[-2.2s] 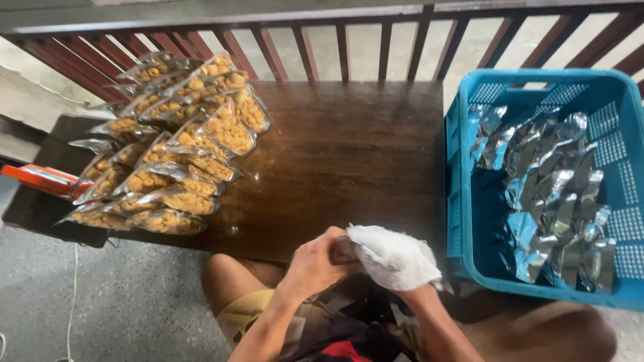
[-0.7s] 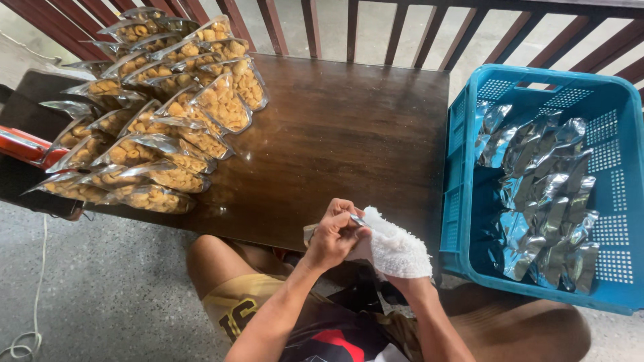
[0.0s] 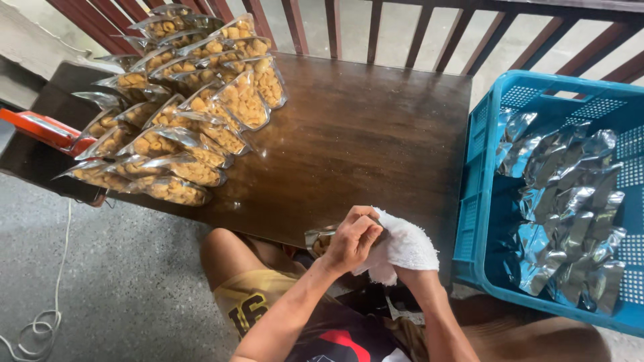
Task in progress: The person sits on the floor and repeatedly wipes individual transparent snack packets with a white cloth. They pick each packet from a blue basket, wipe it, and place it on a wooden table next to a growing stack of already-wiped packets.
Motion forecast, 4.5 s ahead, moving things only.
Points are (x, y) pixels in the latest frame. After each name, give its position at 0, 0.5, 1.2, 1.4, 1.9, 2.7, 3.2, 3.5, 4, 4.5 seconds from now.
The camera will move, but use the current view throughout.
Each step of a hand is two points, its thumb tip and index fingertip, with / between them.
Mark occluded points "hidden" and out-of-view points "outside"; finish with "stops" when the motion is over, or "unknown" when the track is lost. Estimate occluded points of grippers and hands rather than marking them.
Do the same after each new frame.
white cloth: (402, 246) (384, 247) outside outside outside (428, 231) (396, 266) (401, 243) (417, 252) (408, 244)
clear and silver snack packet: (324, 240) (308, 215) (209, 183) stops
clear and silver snack packet: (530, 237) (530, 237) (530, 237) (530, 237) (583, 221) (395, 223) (354, 233) (357, 245) (375, 225) (374, 209)
left hand: (380, 226)/(375, 225) (312, 227)/(295, 210) (386, 206)/(389, 210) (533, 237)/(547, 236) (565, 221)/(554, 211) (377, 236)/(385, 230) (365, 233)/(353, 208) (360, 240)/(356, 216) (384, 241)/(370, 212) (371, 210)/(370, 209)
right hand: (388, 239)/(386, 233) (378, 252)/(379, 230) outside outside outside (381, 225)/(388, 201) (360, 266)/(365, 248) (374, 234)/(378, 228) (390, 227)/(386, 216) (383, 240)/(382, 221)

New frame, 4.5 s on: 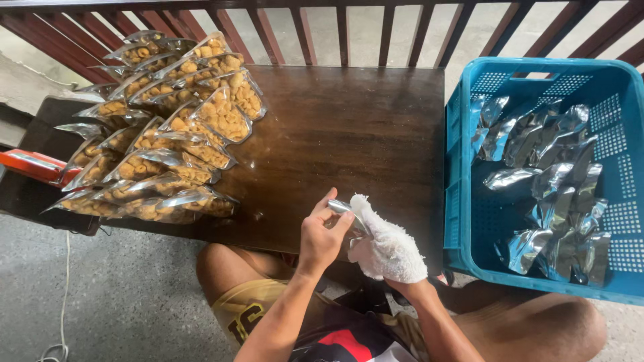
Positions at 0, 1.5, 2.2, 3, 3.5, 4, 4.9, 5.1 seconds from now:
white cloth: (388, 246) (395, 248) (394, 244) (630, 281) (632, 271) (565, 251) (398, 249) (364, 279)
clear and silver snack packet: (347, 216) (340, 232) (223, 184) (221, 170) stops
clear and silver snack packet: (509, 178) (509, 178) (509, 178) (503, 172) (483, 180) (529, 186) (348, 246) (327, 250)
left hand: (350, 217)/(350, 217) (355, 250)/(339, 224) (242, 188)/(222, 189) (494, 170)/(496, 166) (491, 176)/(487, 170) (496, 227)/(484, 219) (335, 275)/(333, 208) (335, 262)/(336, 222)
right hand: (364, 245)/(362, 227) (382, 250)/(381, 240) (396, 247)/(387, 250) (626, 233)/(611, 224) (628, 228)/(616, 217) (522, 214)/(521, 204) (364, 265)/(364, 235) (350, 296)/(343, 259)

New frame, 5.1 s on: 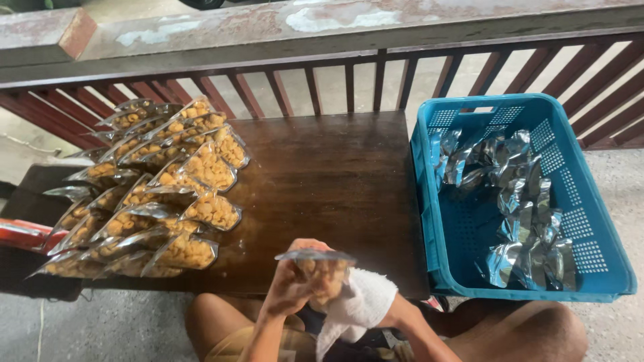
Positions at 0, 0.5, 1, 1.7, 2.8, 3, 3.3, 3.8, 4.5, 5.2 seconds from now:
white cloth: (357, 304) (373, 266) (388, 264) (364, 276) (387, 265) (387, 263) (393, 268) (385, 258) (573, 280) (575, 274)
clear and silver snack packet: (320, 274) (323, 276) (334, 246) (324, 250) (315, 263) (310, 261) (330, 255) (297, 189) (260, 130) (260, 130)
clear and silver snack packet: (473, 181) (473, 181) (473, 181) (473, 181) (473, 181) (473, 181) (473, 181) (473, 181) (473, 181) (495, 167)
left hand: (327, 284)/(327, 248) (337, 282)/(321, 264) (331, 244)/(319, 228) (330, 253)/(332, 256) (363, 258)/(356, 252) (366, 261)/(358, 257) (364, 275)/(350, 250) (320, 203)/(299, 193) (388, 162)/(388, 160) (487, 164)/(481, 156)
right hand: (345, 322)/(336, 285) (348, 276)/(341, 261) (368, 274)/(363, 257) (333, 286)/(331, 245) (378, 262)/(370, 253) (383, 264)/(371, 254) (386, 263)/(381, 261) (386, 271)/(386, 257) (534, 280)/(546, 270) (485, 259)/(499, 241)

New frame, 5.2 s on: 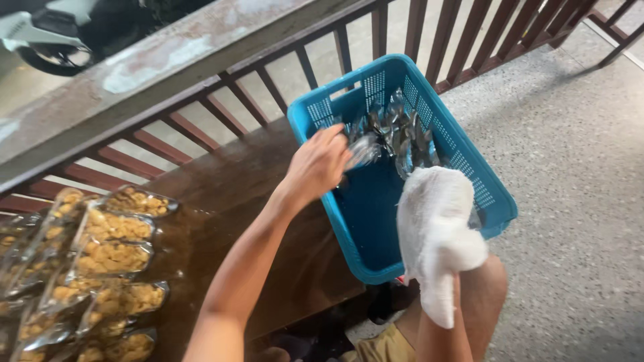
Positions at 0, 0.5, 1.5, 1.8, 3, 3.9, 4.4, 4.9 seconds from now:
white cloth: (439, 236) (298, 268) (280, 299) (312, 283) (318, 286) (307, 296) (293, 305) (306, 294)
clear and silver snack packet: (360, 152) (257, 279) (246, 307) (244, 323) (253, 303) (224, 312) (210, 310) (205, 320)
left hand: (349, 154)/(342, 148) (263, 283)/(258, 287) (251, 302)/(258, 303) (206, 339)/(213, 303) (265, 298)/(247, 276) (258, 297)/(257, 297) (255, 289)/(259, 290) (282, 288)/(282, 285)
right hand: (363, 256)/(373, 230) (258, 283)/(263, 253) (243, 308)/(238, 264) (261, 275)/(268, 272) (296, 290)/(290, 284) (293, 299)/(279, 286) (275, 320)/(267, 299) (290, 301)/(286, 297)

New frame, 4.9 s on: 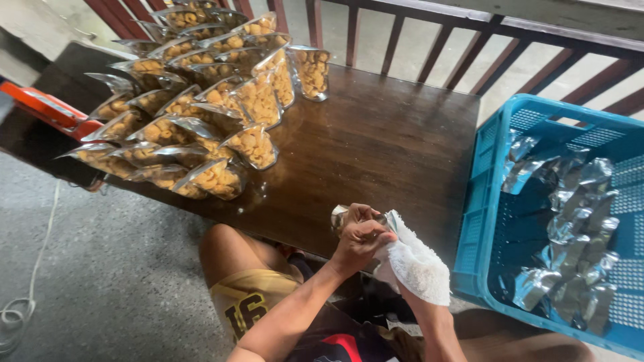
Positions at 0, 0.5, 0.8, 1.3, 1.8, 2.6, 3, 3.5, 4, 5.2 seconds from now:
white cloth: (415, 261) (423, 266) (434, 265) (427, 260) (420, 246) (428, 253) (535, 321) outside outside (430, 257)
clear and silver snack packet: (357, 221) (390, 223) (393, 223) (372, 234) (359, 231) (364, 191) (301, 86) stops
clear and silver snack packet: (534, 287) (534, 287) (534, 287) (534, 287) (534, 287) (534, 287) (534, 287) (534, 287) (557, 265) (387, 222)
left hand: (396, 239)/(392, 235) (403, 232)/(401, 233) (412, 237)/(409, 237) (406, 236)/(397, 236) (397, 242)/(392, 240) (358, 212)/(344, 175) (311, 103)/(277, 93) (504, 233)/(509, 235) (531, 258)/(527, 248) (385, 244)/(394, 236)
right hand: (394, 254)/(391, 248) (400, 256)/(400, 240) (416, 253)/(412, 246) (407, 247)/(406, 242) (403, 243)/(401, 243) (424, 248)/(416, 238) (543, 286)/(536, 264) outside outside (377, 254)/(419, 203)

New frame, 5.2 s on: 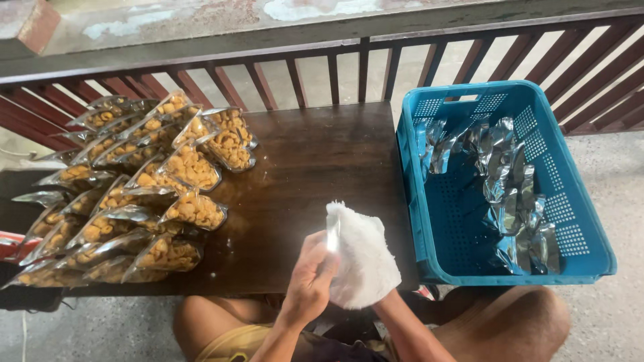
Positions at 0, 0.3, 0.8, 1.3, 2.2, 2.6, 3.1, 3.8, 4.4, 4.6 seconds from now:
white cloth: (362, 256) (375, 263) (364, 252) (364, 250) (372, 251) (365, 260) (371, 256) (374, 252) (386, 254) (425, 258)
clear and silver snack packet: (332, 239) (329, 259) (314, 269) (324, 277) (337, 242) (327, 248) (320, 254) (336, 258) (270, 214) (234, 184)
left hand: (334, 259)/(342, 249) (302, 267)/(302, 225) (335, 265)/(319, 246) (345, 275)/(333, 250) (336, 235)/(329, 242) (332, 237)/(332, 242) (349, 251)/(340, 247) (328, 279)/(311, 245) (288, 222)/(266, 212) (251, 186)/(226, 184)
right hand: (322, 270)/(337, 215) (337, 257)/(344, 245) (342, 250)/(342, 221) (344, 260)/(345, 244) (361, 255)/(358, 246) (343, 269)/(340, 247) (355, 255)/(352, 249) (360, 263)/(359, 259) (370, 260)/(365, 245) (426, 245)/(423, 226)

